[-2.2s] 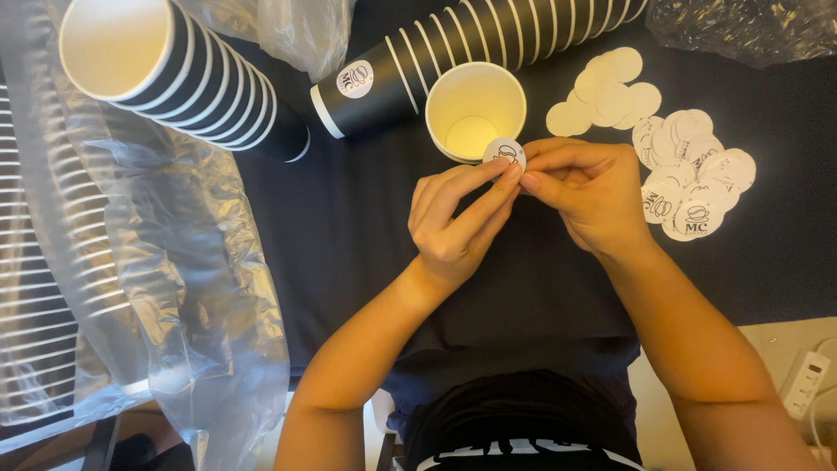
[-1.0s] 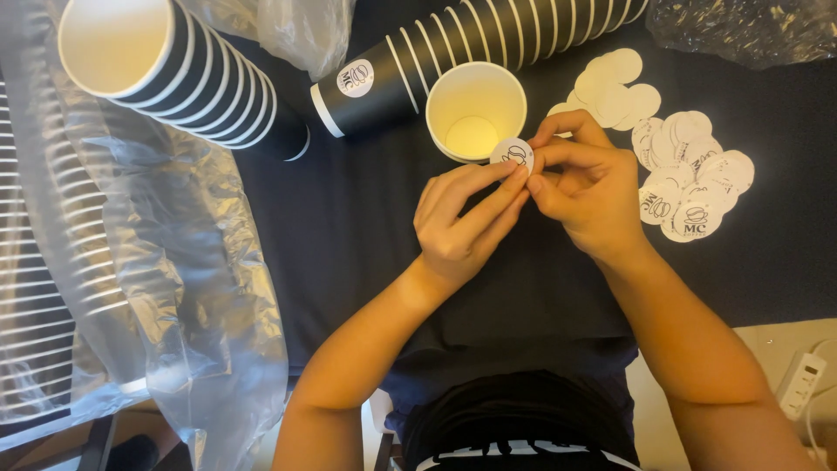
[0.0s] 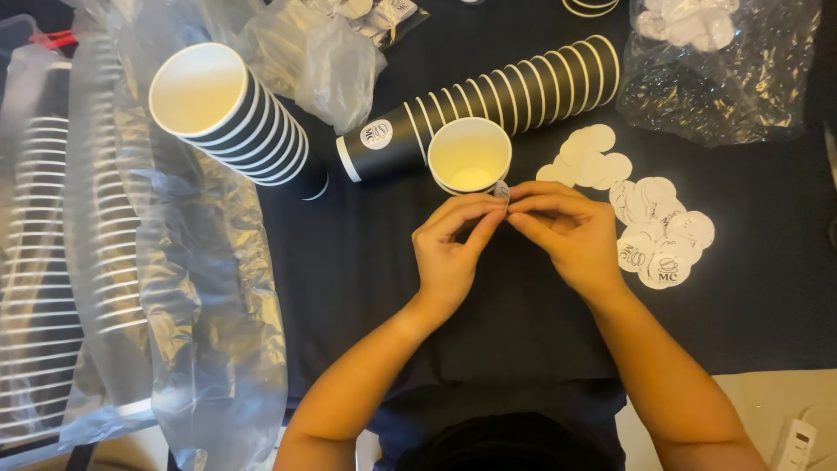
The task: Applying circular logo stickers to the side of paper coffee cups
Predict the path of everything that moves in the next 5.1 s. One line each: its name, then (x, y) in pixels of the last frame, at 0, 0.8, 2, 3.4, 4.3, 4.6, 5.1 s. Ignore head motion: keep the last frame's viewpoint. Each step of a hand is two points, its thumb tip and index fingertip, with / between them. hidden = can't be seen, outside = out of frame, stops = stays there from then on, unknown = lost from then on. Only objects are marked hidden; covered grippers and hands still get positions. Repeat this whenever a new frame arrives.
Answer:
left hand: (503, 209)/(502, 205) (512, 217)/(514, 207) (517, 219)/(515, 203) (509, 226)/(514, 216) stops

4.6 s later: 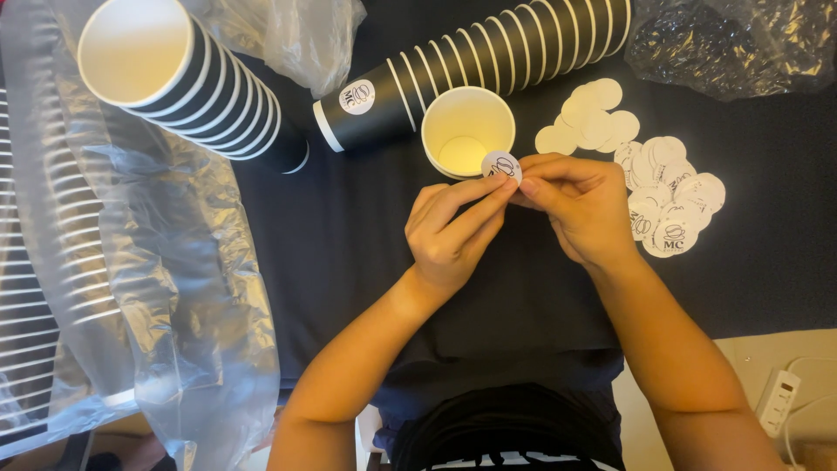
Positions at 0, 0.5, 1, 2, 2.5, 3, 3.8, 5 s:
round white MC logo sticker: (502, 169) (502, 170) (505, 170) (510, 175) (556, 159) (568, 147) (552, 147) (512, 185)
tall stack of black paper cups with logo sticker: (469, 65) (469, 65) (469, 65) (469, 65) (472, 61) (410, 19) (359, 25) (388, 67)
left hand: (508, 194)/(511, 182) (506, 194)/(511, 184) (508, 196)/(514, 186) (516, 198)/(520, 188) (405, 119)/(401, 22) (424, 79)/outside (415, 53)/(309, 23) (511, 208)/(517, 196)
right hand: (520, 180)/(517, 176) (523, 181)/(518, 178) (523, 183)/(523, 177) (512, 198)/(525, 178) (570, 147)/(578, 139) (581, 136)/(590, 128) (568, 141)/(577, 133) (526, 204)/(518, 196)

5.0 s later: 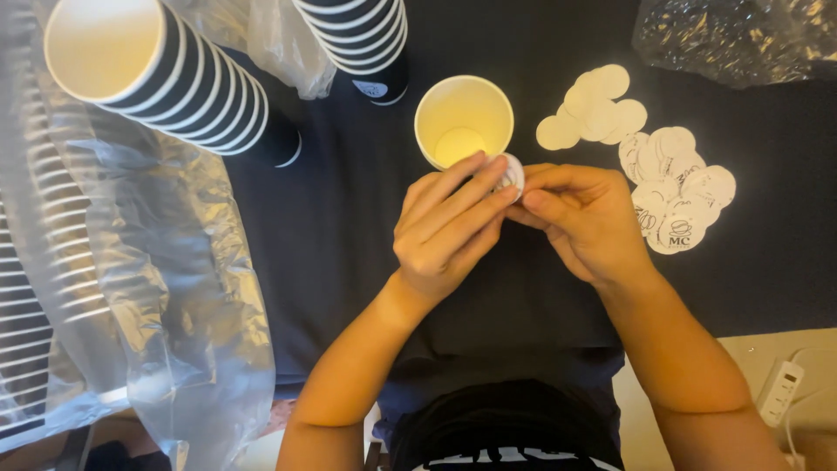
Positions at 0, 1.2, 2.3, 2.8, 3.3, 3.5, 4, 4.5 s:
round white MC logo sticker: (511, 175) (515, 181) (514, 184) (520, 182) (520, 190) (514, 182) (512, 178) (505, 172)
left hand: (509, 200)/(515, 188) (518, 212)/(519, 197) (517, 215)/(518, 201) (525, 213)/(527, 200) (523, 219)/(514, 193) (519, 212)/(511, 190) (522, 207)/(517, 188) (521, 196)/(522, 187)

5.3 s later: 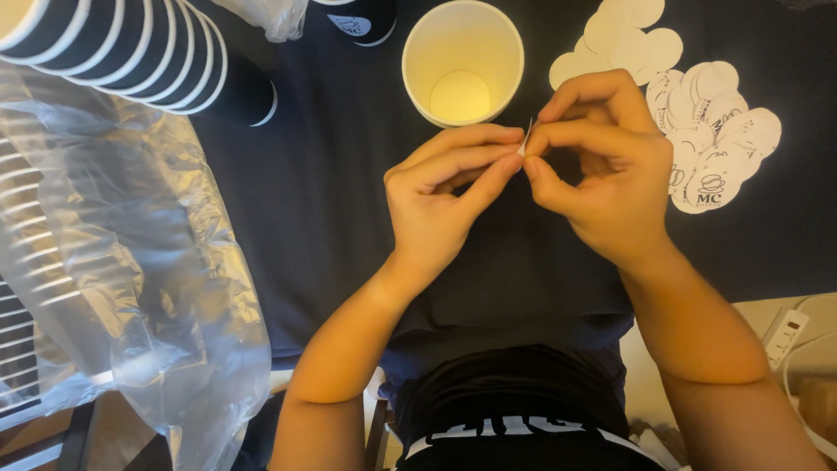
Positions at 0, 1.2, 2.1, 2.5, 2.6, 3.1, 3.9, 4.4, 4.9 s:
round white MC logo sticker: (526, 139) (461, 163) (511, 96) (549, 17) (556, 56) (503, 104) (489, 113) (497, 116) (494, 136)
two nested black paper cups: (462, 67) (462, 67) (453, 89) (441, 75) (442, 63) (467, 85) (463, 84) (467, 84) (487, 110)
left hand: (519, 166)/(516, 152) (443, 182)/(399, 121) (441, 99)/(440, 45) (415, 72)/(443, 45) (416, 68)/(454, 51) (458, 92)/(469, 71) (460, 104)/(465, 72) (469, 110)/(464, 72) (466, 111)/(493, 88)
right hand: (519, 151)/(527, 154) (481, 176)/(480, 180) (534, 128)/(531, 82) (534, 127)/(578, 32) (571, 89)/(585, 50) (520, 105)/(581, 52) (506, 115)/(570, 104) (503, 113)/(562, 98) (527, 102)/(566, 62)

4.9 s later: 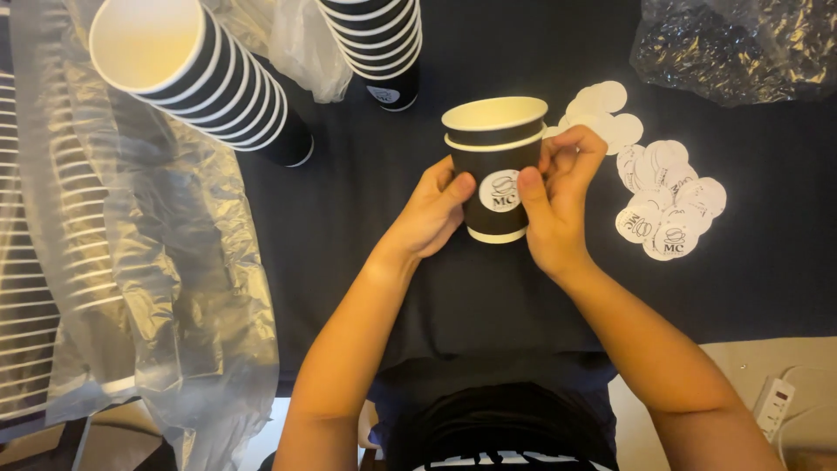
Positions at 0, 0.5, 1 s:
round white MC logo sticker: (501, 191) (511, 195) (500, 210)
two nested black paper cups: (496, 170) (496, 170) (502, 189)
left hand: (479, 170)/(500, 154) (486, 201)/(492, 153) (480, 181)/(504, 167)
right hand: (528, 166)/(558, 139) (486, 195)/(561, 120) (543, 200)/(525, 126)

